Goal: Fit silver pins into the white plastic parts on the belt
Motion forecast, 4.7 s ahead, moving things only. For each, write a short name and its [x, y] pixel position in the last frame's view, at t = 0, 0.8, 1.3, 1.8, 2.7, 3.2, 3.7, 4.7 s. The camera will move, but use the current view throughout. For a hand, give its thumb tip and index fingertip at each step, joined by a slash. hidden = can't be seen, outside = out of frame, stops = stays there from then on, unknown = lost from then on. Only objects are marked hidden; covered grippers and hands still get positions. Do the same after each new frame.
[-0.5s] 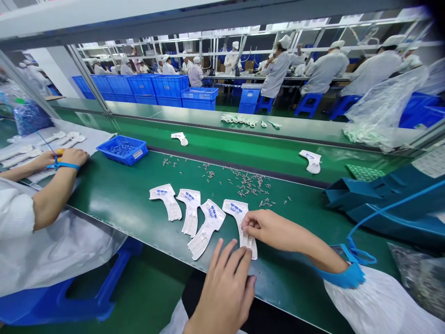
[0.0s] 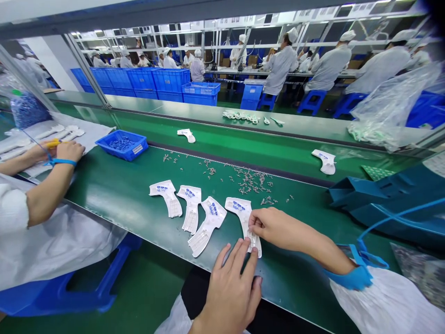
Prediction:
white plastic part with blue print: [243, 218] [244, 214] [252, 217] [250, 218] [249, 218] [246, 216] [244, 210] [332, 166]
white plastic part with blue print: [209, 224] [209, 224] [209, 224] [209, 224] [209, 224] [209, 224] [209, 224] [214, 216]
left hand: [260, 278]/[261, 251] [261, 277]/[262, 250] [255, 273]/[261, 249] [256, 273]/[257, 247] [257, 250]/[249, 225] [256, 250]/[251, 227] [251, 248]/[246, 223] [208, 240]/[209, 232]
right hand: [255, 226]/[253, 233] [255, 224]/[253, 224] [295, 198]/[289, 195] [258, 234]/[262, 239] [254, 228]/[259, 237] [254, 229]/[257, 226] [245, 226]/[245, 233] [287, 200]/[282, 201]

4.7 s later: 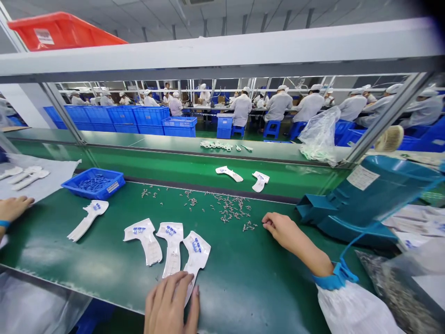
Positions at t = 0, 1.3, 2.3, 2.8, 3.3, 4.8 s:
white plastic part with blue print: [195, 257] [213, 257] [213, 258] [211, 258] [214, 256] [211, 259]
left hand: [192, 288]/[194, 276] [222, 289]/[228, 297] [231, 290]/[222, 261] [231, 289]/[221, 262] [230, 287]/[221, 261] [227, 292]/[233, 296]
right hand: [267, 224]/[263, 225] [223, 280]/[224, 292] [222, 264]/[226, 273] [223, 263]/[225, 271] [227, 257]/[225, 249] [226, 279]/[221, 274]

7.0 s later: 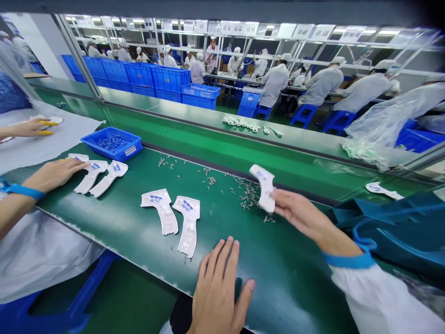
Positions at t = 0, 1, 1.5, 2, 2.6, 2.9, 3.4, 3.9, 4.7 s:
white plastic part with blue print: [264, 186] [330, 203] stops
white plastic part with blue print: [188, 222] [213, 233] [231, 238] [232, 252] [232, 253] [232, 253] [233, 243] [234, 237] [234, 238]
left hand: [246, 278]/[240, 243] [215, 271]/[224, 256] [236, 272]/[243, 275] [236, 274]/[234, 254] [237, 276]/[234, 254] [237, 277]/[233, 254] [236, 272]/[234, 251] [233, 267]/[238, 251] [233, 267]/[238, 251]
right hand: [268, 194]/[265, 193] [262, 224]/[258, 217] [242, 263]/[232, 249] [237, 252]/[224, 245] [237, 253]/[224, 248] [238, 251]/[225, 249] [242, 233]/[238, 233] [275, 221]/[269, 217] [276, 226]/[271, 226]

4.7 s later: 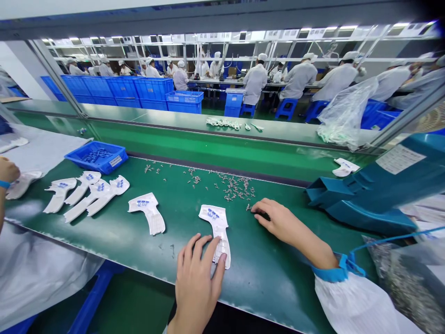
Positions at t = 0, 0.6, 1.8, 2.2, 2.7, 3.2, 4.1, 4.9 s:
white plastic part with blue print: [218, 229] [220, 228] [194, 233] [186, 233] [186, 231] [254, 154] [310, 166] [310, 166]
white plastic part with blue print: [149, 210] [149, 210] [149, 210] [149, 210] [149, 210] [146, 213] [221, 235] [227, 241]
left hand: [217, 254]/[221, 240] [217, 255]/[220, 239] [220, 255]/[216, 240] [217, 254]/[213, 236] [218, 256]/[214, 234] [160, 226]/[154, 210] [228, 270]/[233, 244] [231, 236]/[235, 230]
right hand: [257, 213]/[253, 214] [255, 212]/[257, 215] [224, 241]/[228, 242] [216, 232]/[223, 229] [210, 242]/[215, 244] [258, 169]/[252, 168] [276, 195]/[271, 192] [231, 233]/[226, 217]

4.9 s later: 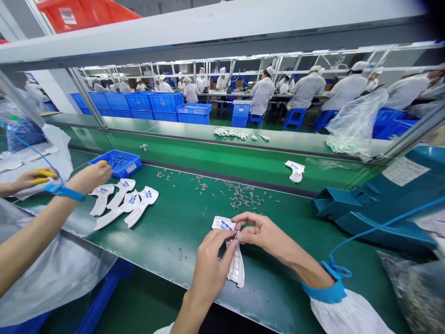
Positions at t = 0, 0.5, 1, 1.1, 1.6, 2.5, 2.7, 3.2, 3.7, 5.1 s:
small silver pin: [237, 234] [235, 233] [235, 234] [235, 234] [236, 239] [234, 238] [233, 236] [230, 234] [229, 233] [246, 220]
left hand: [236, 240]/[240, 234] [233, 238]/[237, 236] [233, 236]/[234, 237] [234, 237]/[233, 238] [233, 239]/[233, 240] [231, 238]/[234, 241] [229, 235]/[231, 241] [228, 234]/[229, 235] [226, 232]/[230, 237] [231, 235]/[235, 237]
right hand: [237, 237]/[232, 222] [237, 237]/[232, 232] [235, 238]/[234, 232] [235, 237]/[234, 234] [236, 239]/[236, 240] [235, 237]/[238, 241] [234, 239]/[231, 236] [232, 234]/[232, 237] [234, 233]/[231, 236] [256, 219]/[254, 222]

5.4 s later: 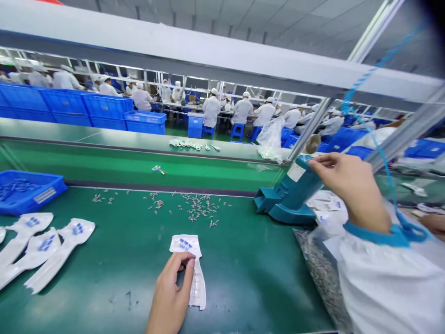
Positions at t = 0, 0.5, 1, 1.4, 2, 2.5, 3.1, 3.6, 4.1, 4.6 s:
left hand: [194, 263]/[196, 260] [190, 264]/[195, 265] [192, 263]/[196, 267] [200, 293]/[185, 249] [206, 302]/[188, 251] [205, 300]/[189, 250] [203, 298]/[187, 249] [204, 299]/[189, 249] [206, 300]/[188, 250] [203, 298]/[184, 249]
right hand: [305, 164]/[307, 170] [235, 212]/[227, 207] [231, 209]/[229, 212] [201, 258]/[201, 266] [195, 270]/[197, 279] [198, 270]/[199, 271] [226, 207]/[223, 207] [200, 272]/[202, 277] [198, 275]/[202, 279] [190, 268]/[199, 266]

